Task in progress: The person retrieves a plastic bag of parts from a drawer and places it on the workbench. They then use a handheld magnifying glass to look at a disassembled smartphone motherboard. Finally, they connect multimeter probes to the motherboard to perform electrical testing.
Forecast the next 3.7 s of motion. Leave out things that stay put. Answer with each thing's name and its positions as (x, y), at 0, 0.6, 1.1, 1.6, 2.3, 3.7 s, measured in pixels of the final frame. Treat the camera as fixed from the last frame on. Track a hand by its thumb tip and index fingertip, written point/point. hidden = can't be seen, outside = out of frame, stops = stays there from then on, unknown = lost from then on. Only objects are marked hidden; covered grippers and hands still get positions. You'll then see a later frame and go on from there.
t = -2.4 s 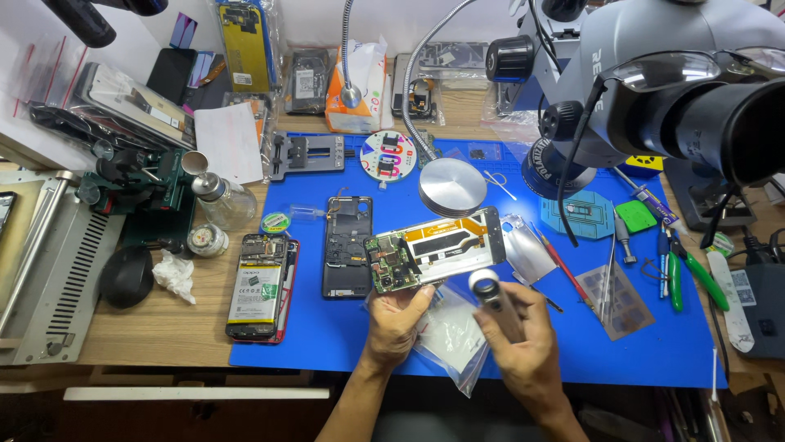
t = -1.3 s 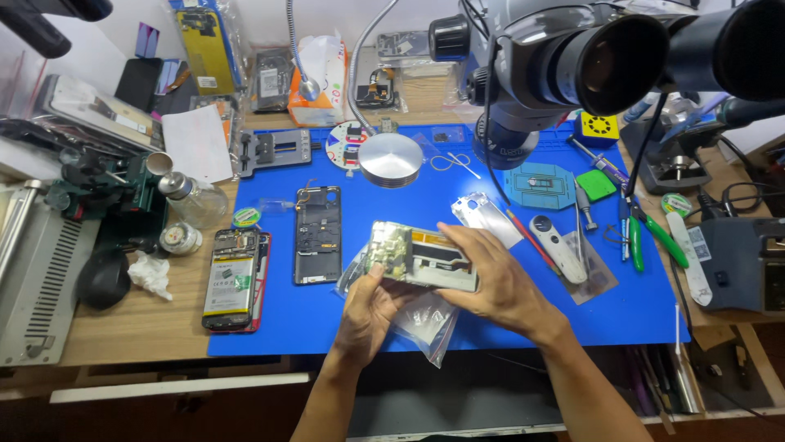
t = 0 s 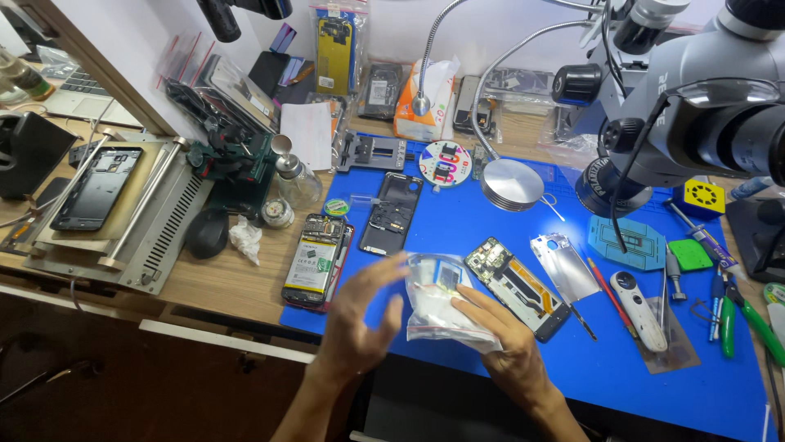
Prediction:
clear zip bag of parts: (444, 301) (435, 332) (433, 327) (443, 323) (451, 309) (404, 236)
small clear plastic sleeve: (365, 200) (367, 180) (372, 146) hidden hidden hidden
left hand: (398, 304)/(410, 278) (369, 195)/(371, 176) (379, 153)/(371, 141) (385, 188)/(381, 189) (400, 204)/(390, 193) (337, 246)/(336, 230)
right hand: (464, 338)/(458, 305) (455, 371)/(454, 336) (441, 397)/(444, 333) (446, 377)/(455, 330) (464, 358)/(467, 319) (419, 282)/(416, 246)

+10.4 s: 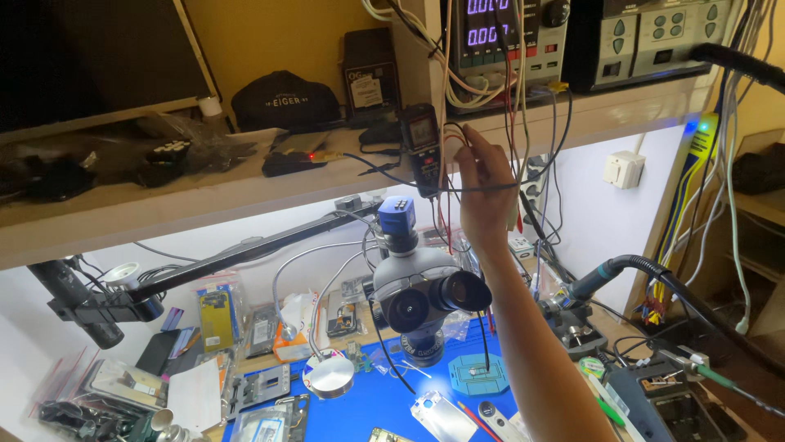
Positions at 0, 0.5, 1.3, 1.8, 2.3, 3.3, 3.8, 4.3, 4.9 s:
disassembled smartphone with exposed motherboard: (388, 437) (388, 437) (388, 437) (388, 437) (388, 437) outside outside outside outside
red multimeter probe with lead: hidden hidden (538, 385) outside outside outside outside outside (441, 412)
right hand: (463, 156)/(465, 140) (460, 158)/(450, 146) (549, 316)/(528, 285) (553, 424)/(532, 382) outside outside outside outside (428, 436)/(433, 420)

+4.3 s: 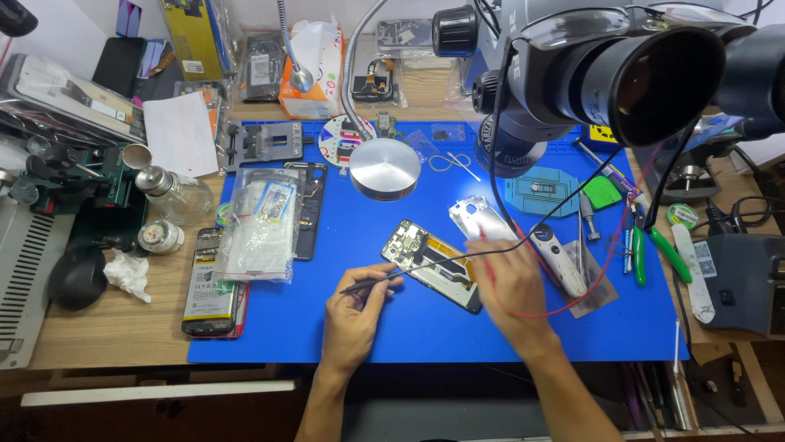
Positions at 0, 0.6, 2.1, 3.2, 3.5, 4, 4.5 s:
silver phone-shaped metal plate: (481, 223) (471, 217) (444, 278) (440, 291) stops
red multimeter probe with lead: (487, 258) (489, 217) (464, 258) (481, 312) (468, 315) stops
black multimeter probe with lead: (365, 285) (403, 299) (377, 308) (402, 310) (404, 310) (404, 309) (398, 302)
left hand: (385, 290)/(388, 285) (434, 311)/(435, 292) (400, 309)/(407, 286) (415, 316)/(424, 297) (418, 313)/(423, 299) (420, 314)/(425, 299) (415, 311)/(417, 297)
right hand: (475, 264)/(468, 252) (466, 237)/(476, 223) (433, 271)/(450, 265) (466, 309)/(454, 290) (453, 318)/(451, 314) (450, 320)/(445, 310) (452, 319)/(445, 311)

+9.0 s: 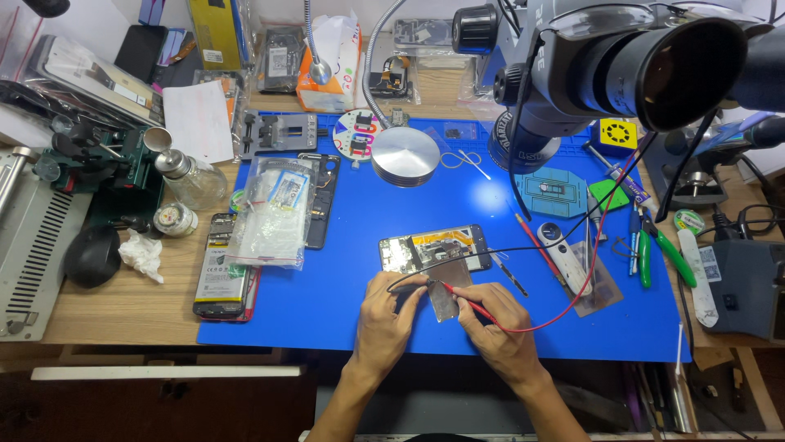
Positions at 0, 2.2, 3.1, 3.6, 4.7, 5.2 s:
black multimeter probe with lead: (407, 289) (394, 278) (413, 285) (413, 287) stops

